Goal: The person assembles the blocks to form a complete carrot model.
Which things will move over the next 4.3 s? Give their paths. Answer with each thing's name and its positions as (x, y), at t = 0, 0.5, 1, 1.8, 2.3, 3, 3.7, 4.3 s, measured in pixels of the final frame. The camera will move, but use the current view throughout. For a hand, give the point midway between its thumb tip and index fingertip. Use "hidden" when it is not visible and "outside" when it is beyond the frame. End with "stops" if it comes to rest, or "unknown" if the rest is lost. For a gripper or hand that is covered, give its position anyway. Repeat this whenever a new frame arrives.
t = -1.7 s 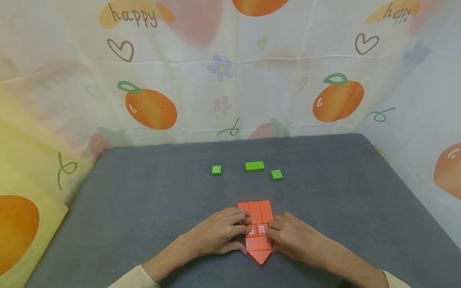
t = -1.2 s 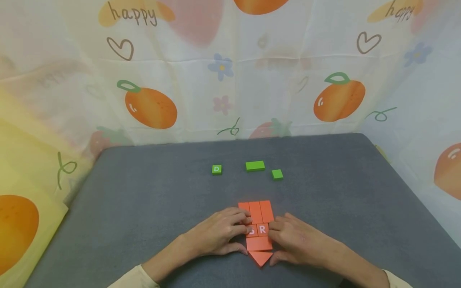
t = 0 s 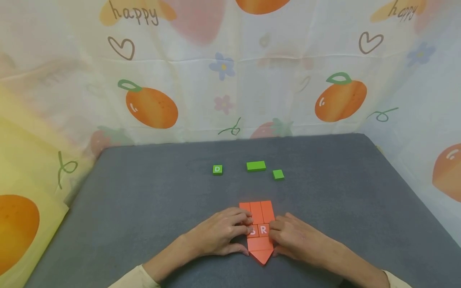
green rectangular block: (256, 166) (256, 166) (256, 166) (255, 166) (253, 180) (253, 193) stops
right hand: (268, 248) (272, 221) (273, 179) (254, 167) (253, 180) (253, 193) (250, 195) (249, 193)

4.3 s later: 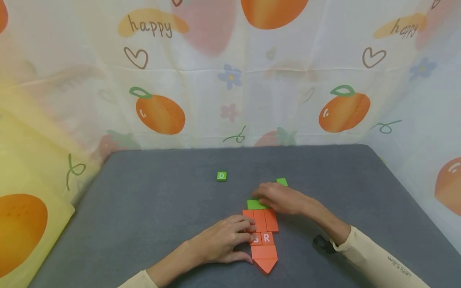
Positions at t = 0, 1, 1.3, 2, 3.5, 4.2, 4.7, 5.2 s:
plain green square block: (282, 182) (281, 183) (282, 183) (276, 188) (270, 196) stops
right hand: (253, 201) (274, 184) (275, 184) (268, 189) (264, 198) (265, 197) (275, 214) (276, 214)

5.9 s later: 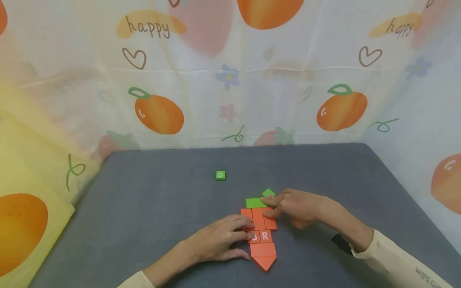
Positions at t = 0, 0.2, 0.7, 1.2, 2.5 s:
green letter D block: (220, 175) (220, 175) (220, 175) (221, 176) (235, 192)
left hand: (248, 247) (248, 247) (249, 244) (227, 184) (233, 193)

